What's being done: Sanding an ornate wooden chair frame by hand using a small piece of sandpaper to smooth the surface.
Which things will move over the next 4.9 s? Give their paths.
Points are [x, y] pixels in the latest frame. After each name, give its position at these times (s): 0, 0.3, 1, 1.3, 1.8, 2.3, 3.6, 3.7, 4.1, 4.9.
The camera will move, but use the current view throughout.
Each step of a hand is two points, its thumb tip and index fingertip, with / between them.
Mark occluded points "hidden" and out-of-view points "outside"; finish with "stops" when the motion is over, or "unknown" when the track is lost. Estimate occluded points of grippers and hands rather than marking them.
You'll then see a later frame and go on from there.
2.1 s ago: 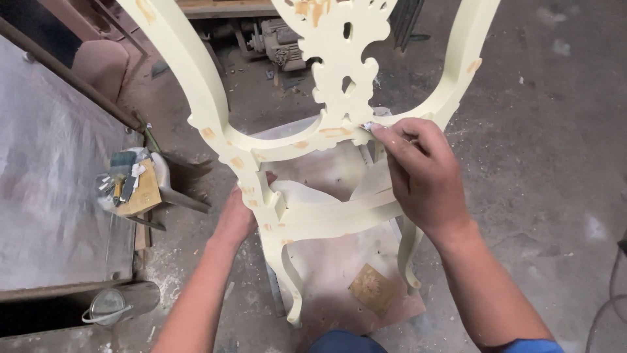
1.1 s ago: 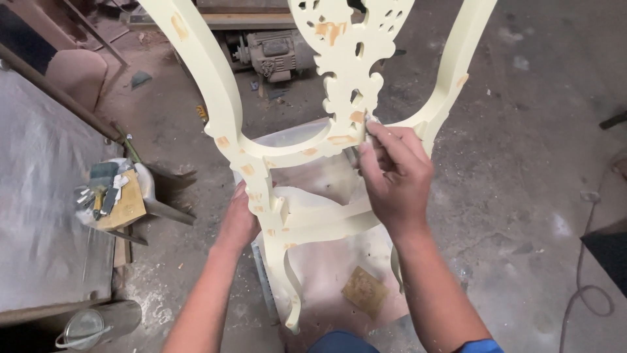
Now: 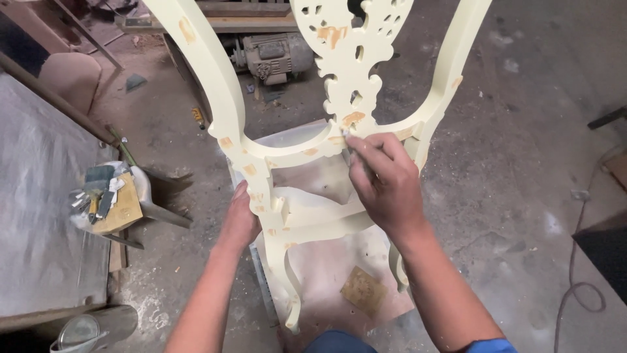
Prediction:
small folded piece of sandpaper: [347, 134] [347, 138] [387, 114] [392, 101] [392, 96] [385, 90] [378, 118] [375, 112] [346, 95] [426, 56]
right hand: [364, 152]/[353, 139] [365, 152]/[356, 139] [400, 136]/[390, 123] [416, 109]/[398, 102] [412, 107]/[395, 102] [414, 104]/[394, 92] [397, 130]/[381, 118] [395, 126]/[378, 115] [364, 111]/[349, 100] [450, 72]/[434, 59]

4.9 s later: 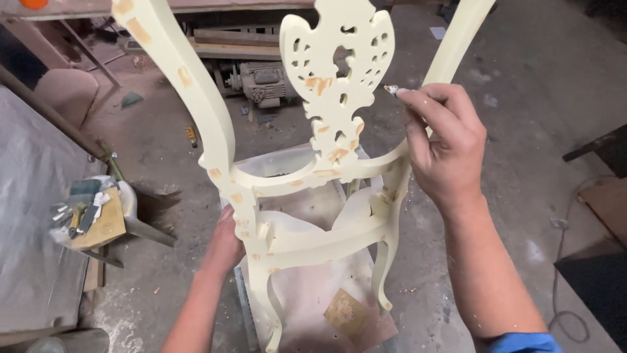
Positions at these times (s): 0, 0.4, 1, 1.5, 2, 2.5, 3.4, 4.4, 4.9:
small folded piece of sandpaper: [392, 90] [375, 90] [379, 81] [378, 84] [381, 81] [379, 86] [397, 46] [383, 54] [349, 67]
left hand: [258, 227]/[259, 205] [258, 230]/[259, 208] [258, 230]/[260, 209] [258, 230]/[260, 209] [258, 230]/[260, 210] [257, 230]/[260, 211] [256, 228]/[260, 210] [256, 228]/[261, 215] [255, 229]/[260, 220]
right hand: [413, 105]/[398, 93] [389, 110]/[380, 95] [398, 103]/[381, 86] [398, 104]/[380, 89] [401, 102]/[381, 86] [401, 105]/[382, 89] [420, 68]/[399, 47] [403, 73]/[392, 57] [382, 78]/[361, 64]

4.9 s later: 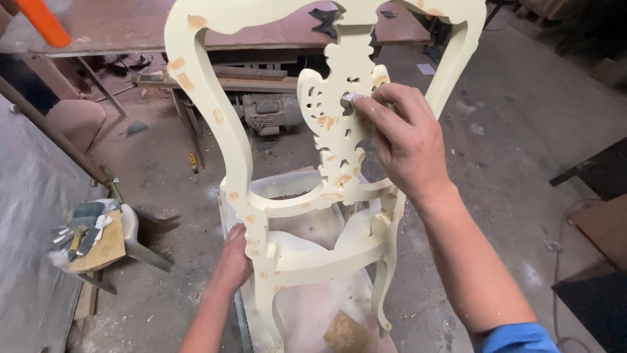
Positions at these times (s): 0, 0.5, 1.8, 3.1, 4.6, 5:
small folded piece of sandpaper: [350, 97] [376, 89] [370, 78] [358, 77] [378, 62] [379, 70]
right hand: [376, 106]/[360, 95] [389, 104]/[378, 95] [391, 93]/[376, 75] [362, 105]/[357, 82] [409, 81]/[383, 63] [402, 89]/[382, 73]

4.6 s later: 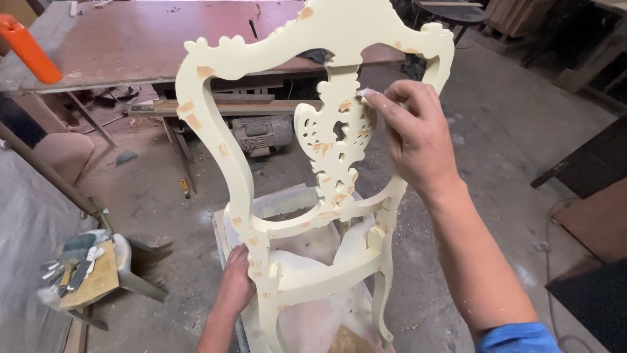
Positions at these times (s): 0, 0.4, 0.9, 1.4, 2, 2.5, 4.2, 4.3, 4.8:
small folded piece of sandpaper: [363, 92] [365, 99] [407, 151] [437, 304] outside outside outside stops
left hand: [257, 265]/[264, 249] [258, 265]/[264, 251] [253, 268]/[263, 248] [255, 261]/[263, 244] [251, 255]/[260, 238] [254, 241]/[258, 229] unknown
right hand: [392, 107]/[369, 94] [387, 114]/[368, 102] [416, 167]/[402, 155] [442, 310]/[437, 309] outside outside outside outside outside

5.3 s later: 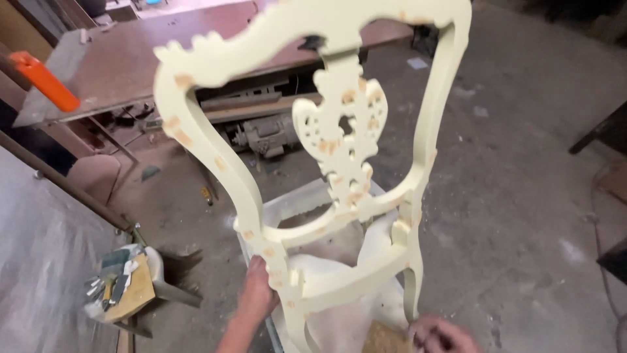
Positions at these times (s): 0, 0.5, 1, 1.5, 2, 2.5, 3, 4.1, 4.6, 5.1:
small folded piece of sandpaper: [395, 310] [404, 158] [308, 96] [275, 100] [265, 89] [264, 98] [243, 114] outside outside [482, 39]
left hand: [287, 274]/[285, 262] [280, 278]/[285, 264] [287, 279]/[289, 256] [288, 277]/[288, 254] [293, 275]/[288, 251] [296, 277]/[289, 251] [281, 267]/[289, 252] [290, 282]/[290, 252] [289, 276]/[285, 247] [283, 266]/[278, 246]
right hand: [438, 315]/[423, 330] [414, 179]/[411, 168] [319, 135]/[313, 110] [293, 133]/[276, 106] [278, 125]/[267, 94] [280, 134]/[267, 102] [259, 142]/[248, 117] [454, 16]/outside [547, 17]/outside [474, 65]/[482, 48]

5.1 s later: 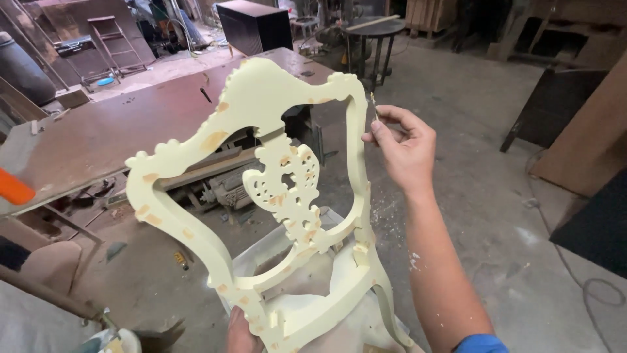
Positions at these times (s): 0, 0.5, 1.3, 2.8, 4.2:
small folded piece of sandpaper: [374, 106] [371, 108] [356, 114] [352, 128] [364, 198]
left hand: [268, 318]/[260, 299] [269, 318]/[260, 293] [263, 331]/[269, 308] [270, 328]/[270, 299] [264, 329]/[267, 300]
right hand: [374, 123]/[377, 111] [388, 117]/[379, 108] [371, 123]/[355, 115] [363, 136]/[356, 127] [372, 213]/[363, 201]

